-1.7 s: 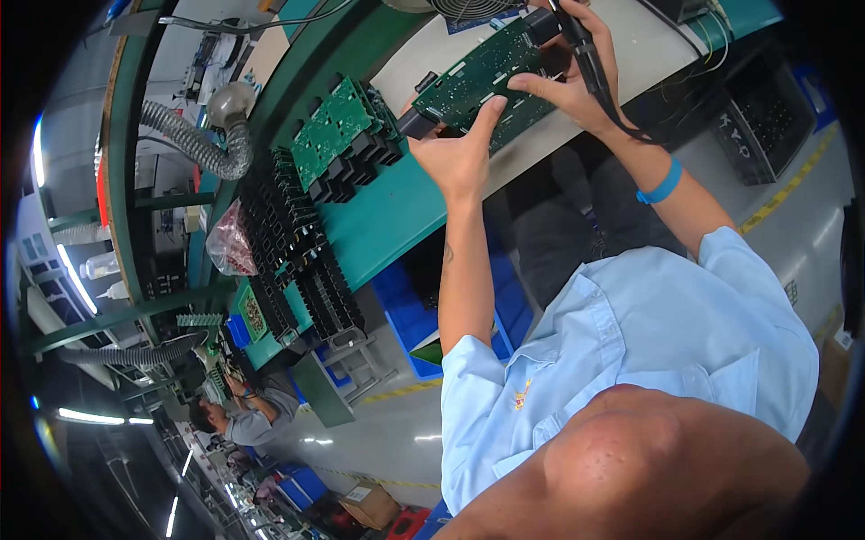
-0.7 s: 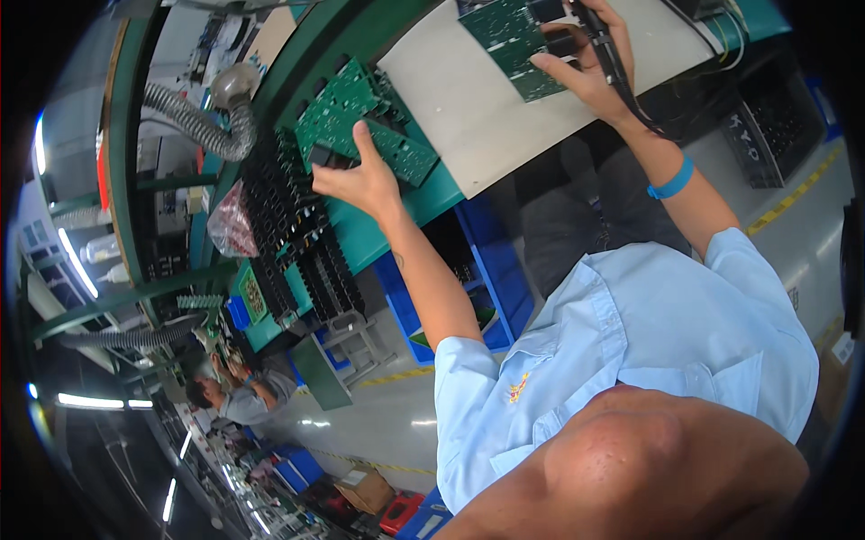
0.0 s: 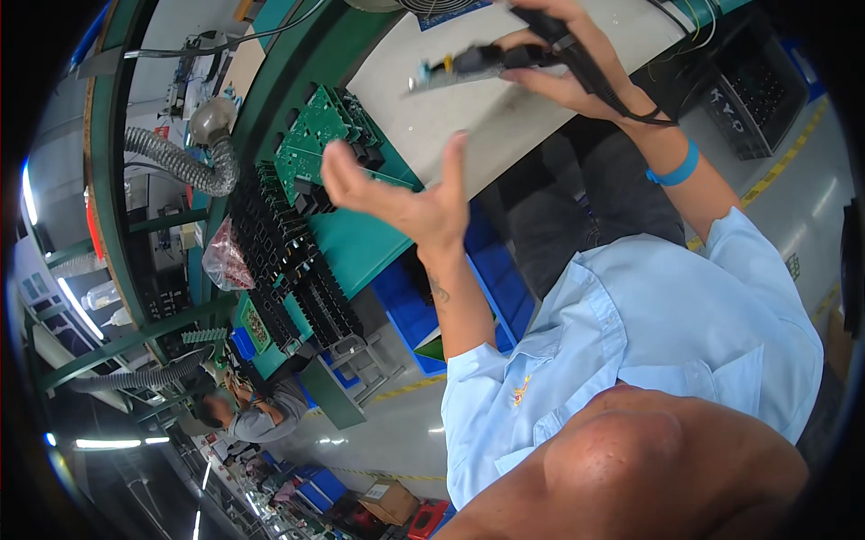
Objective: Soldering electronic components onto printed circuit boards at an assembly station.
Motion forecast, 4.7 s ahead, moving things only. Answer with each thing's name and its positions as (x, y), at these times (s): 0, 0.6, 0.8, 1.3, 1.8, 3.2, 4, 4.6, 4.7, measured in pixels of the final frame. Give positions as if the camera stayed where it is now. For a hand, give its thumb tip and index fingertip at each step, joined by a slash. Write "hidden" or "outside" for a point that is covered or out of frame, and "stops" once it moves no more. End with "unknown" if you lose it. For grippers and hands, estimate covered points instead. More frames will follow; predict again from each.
black soldering iron with solder feed tube: (574, 57) (594, 80) (598, 78) (599, 79) (596, 71) (647, 103) (628, 123) (636, 111) (630, 64)
green circuit board with three black connectors: (473, 70) (511, 123) (510, 125) (513, 128) (498, 121) (491, 109) (494, 117) stops
left hand: (445, 133)/(340, 144) (490, 171)/(473, 160) (492, 170)/(463, 158) (495, 175)/(459, 160) (467, 154)/(444, 150) (520, 72)/(515, 56) (525, 77)/(520, 64) stops
right hand: (508, 76)/(501, 3) (560, 110)/(549, 50) (565, 116)/(555, 51) (565, 116)/(562, 51) (557, 99)/(550, 42) (618, 104)/(615, 70) (604, 122)/(593, 101) (607, 106)/(598, 82) (602, 65)/(592, 40)

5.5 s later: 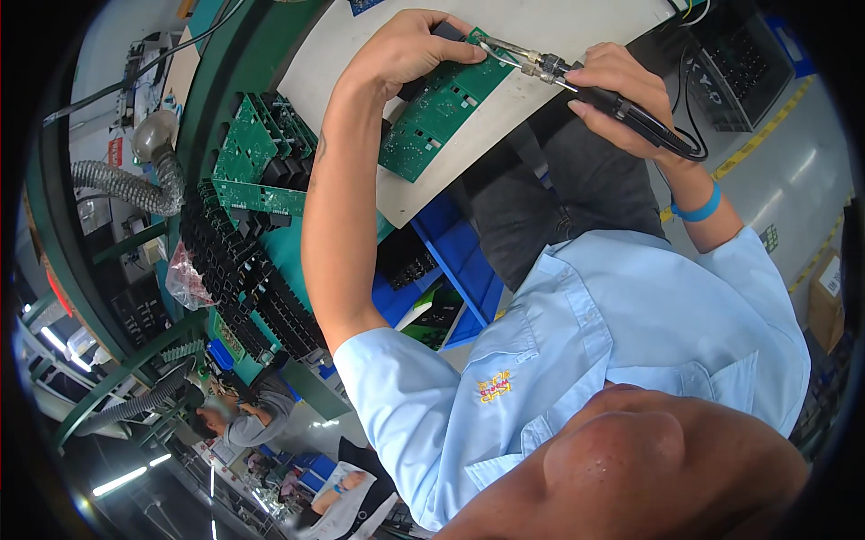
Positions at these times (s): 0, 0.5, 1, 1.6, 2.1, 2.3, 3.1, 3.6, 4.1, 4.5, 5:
black soldering iron with solder feed tube: (608, 103) (606, 39) (577, 41) (596, 43) (597, 49) (591, 48) (577, 45) (575, 40) (561, 33) stops
green circuit board with three black connectors: (441, 108) (437, 111) (446, 107) (456, 95) (453, 102) (449, 103) (451, 102) (242, 93) (263, 22) stops
green circuit board with three black connectors: (259, 200) (259, 200) (259, 200) (259, 200) (259, 200) (259, 200) (259, 200) (259, 200) (259, 200) (259, 200) (276, 209)
left hand: (482, 53)/(482, 46) (474, 55)/(472, 50) (481, 37)/(478, 37) (419, 91)/(411, 60) (411, 148)/(403, 107) (415, 149)/(399, 111) (405, 147)/(392, 115) (203, 122)/(212, 121) (255, 23)/(259, 21) (330, 47)/(297, 35) (322, 182)/(271, 224)
right hand: (578, 105)/(565, 79) (564, 37)/(556, 7) (525, 51)/(514, 15) (533, 69)/(525, 15) (534, 77)/(527, 26) (532, 78)/(518, 22) (521, 67)/(513, 4) (518, 60)/outside (522, 65)/outside (526, 69)/(521, 2) unknown

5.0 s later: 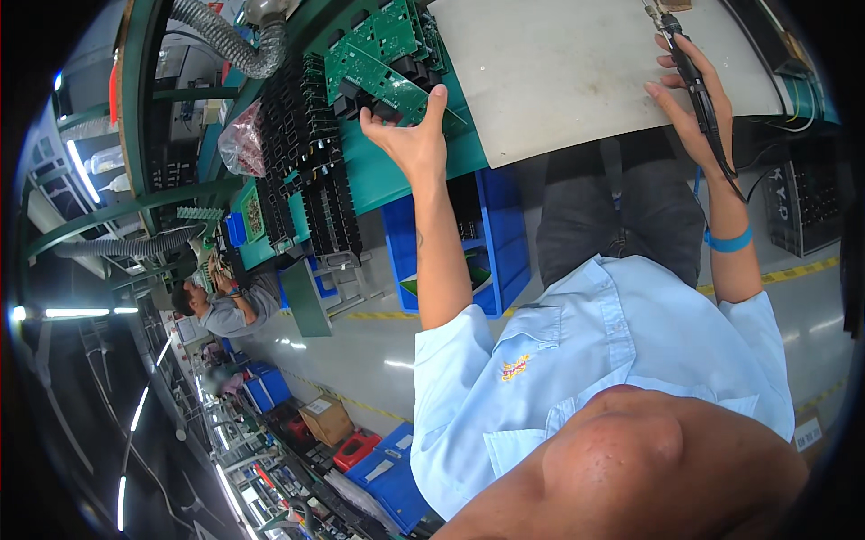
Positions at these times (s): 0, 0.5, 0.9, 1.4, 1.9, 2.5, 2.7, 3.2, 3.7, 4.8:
black soldering iron with solder feed tube: (699, 82) (697, 77) (699, 98) (699, 106) (697, 105) (693, 108) (694, 109) (695, 112) (701, 112) (705, 110)
green circuit board with three black connectors: (392, 94) (618, 67) (625, 74) (624, 81) (645, 77) (646, 77) (643, 76) (643, 80) (621, 87) (620, 83)
left hand: (441, 95)/(369, 111) (561, 101)/(576, 51) (568, 124)/(578, 75) (562, 123)/(552, 82) (581, 121)/(601, 89) (576, 127)/(602, 99) (577, 127)/(606, 100) (574, 120)/(607, 97) (565, 128)/(561, 83) (556, 116)/(564, 84)

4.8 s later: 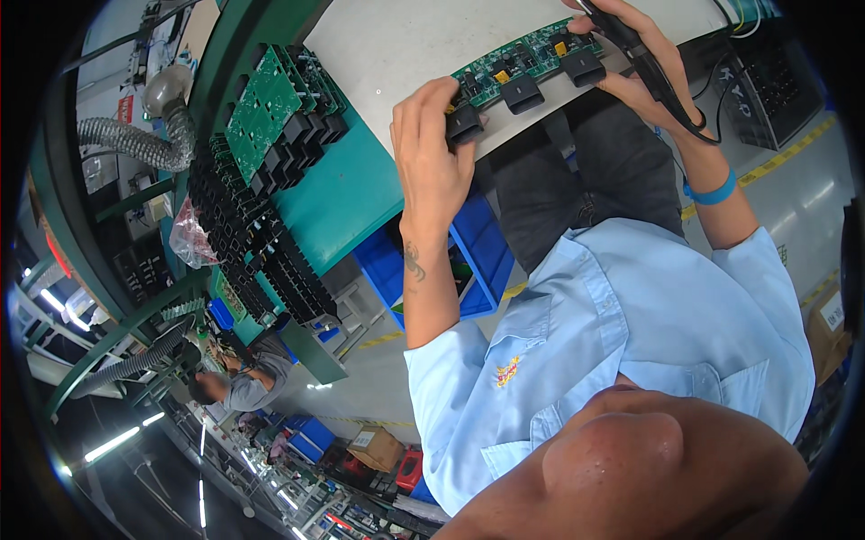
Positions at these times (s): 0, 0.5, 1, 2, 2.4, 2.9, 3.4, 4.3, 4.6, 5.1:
black soldering iron with solder feed tube: (632, 49) (628, 46) (646, 43) (631, 44) (628, 39) (626, 31) (661, 46) (635, 111) (641, 108) (652, 103)
green circuit board with three black connectors: (519, 70) (516, 72) (499, 70) (494, 79) (496, 76) (495, 71) (482, 79) (469, 71) stops
left hand: (467, 119)/(461, 83) (481, 112)/(467, 75) (449, 85)/(425, 71) (427, 84)/(427, 80) (400, 82)/(423, 81) (430, 92)/(400, 63) (519, 65)/(511, 5) (514, 41)/outside stops
right hand: (579, 67)/(584, 3) (574, 70)/(582, 2) (558, 54)/outside (560, 46)/outside (566, 35)/outside (558, 47)/outside (583, 42)/outside (620, 118)/(612, 93) unknown

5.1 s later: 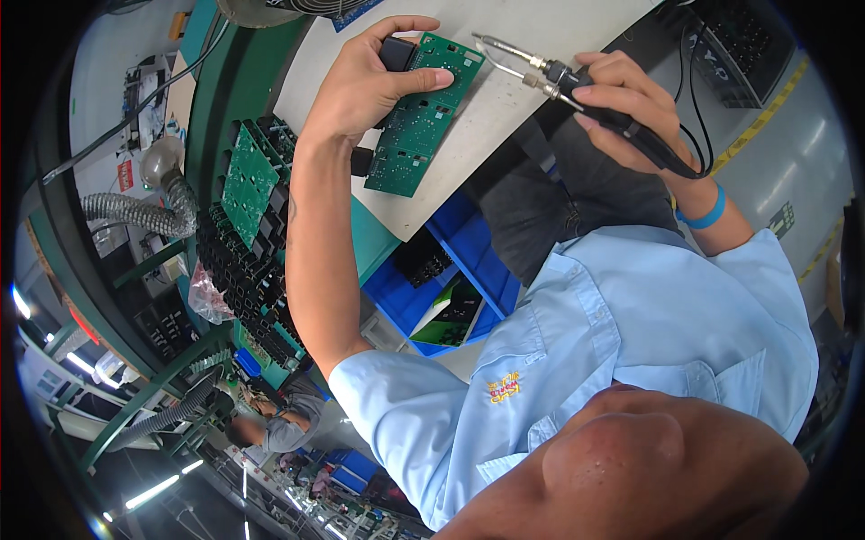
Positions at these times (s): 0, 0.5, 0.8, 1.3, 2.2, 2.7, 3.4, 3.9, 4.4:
black soldering iron with solder feed tube: (601, 108) (606, 20) (604, 15) (614, 13) (585, 4) outside outside (555, 3) outside
green circuit board with three black connectors: (419, 117) (422, 116) (426, 111) (413, 107) (421, 117) (322, 88) (248, 44) stops
left hand: (454, 79)/(439, 27) (446, 60)/(428, 43) (404, 53)/(400, 52) (396, 160)/(358, 123) (378, 161)/(375, 151) (317, 124)/(320, 120) (303, 173)/(236, 164) (239, 196)/(230, 210) (224, 199)/(213, 217)
right hand: (579, 117)/(566, 94) (556, 7)/outside outside outside outside (538, 1)/outside (548, 1)/outside (532, 12)/outside outside

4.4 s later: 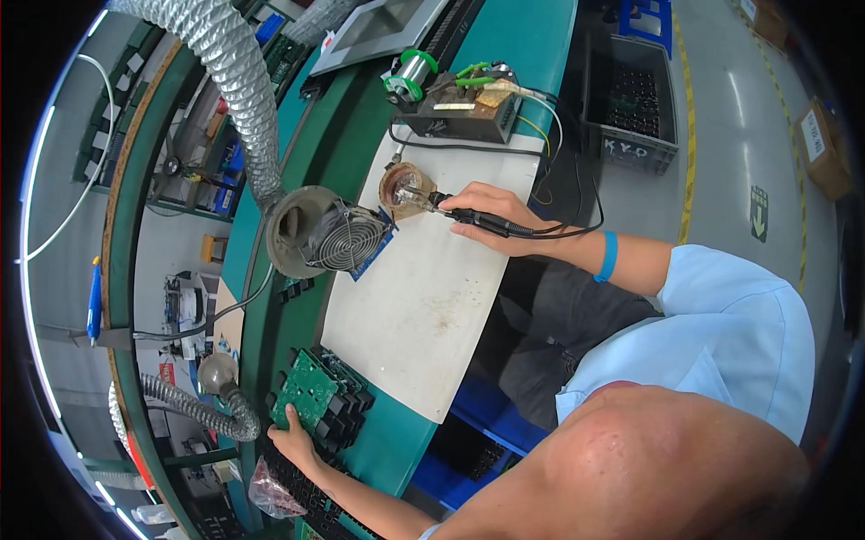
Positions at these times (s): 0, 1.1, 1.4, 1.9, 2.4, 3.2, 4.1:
black soldering iron with solder feed tube: (473, 217) (430, 237) (433, 236) (462, 227) (474, 211) (431, 294) (513, 261)
green circuit board with three black connectors: (316, 397) (407, 286) (403, 280) (410, 262) (417, 258) (417, 352) (476, 334)
green circuit board with three black connectors: (293, 385) (384, 335) (382, 324) (382, 336) (373, 340) (365, 349) (365, 349)
left hand: (285, 408)/(275, 423) (385, 325)/(340, 340) (395, 317)/(356, 328) (382, 320)/(346, 350) (356, 318)/(310, 328) (421, 396)/(394, 381) (476, 376)/(450, 375)
right hand: (459, 228)/(444, 207) (414, 309)/(400, 222) (414, 306)/(409, 223) (412, 264)/(423, 194) (427, 281)/(414, 220) (426, 339)/(380, 296) (499, 299)/(474, 258)

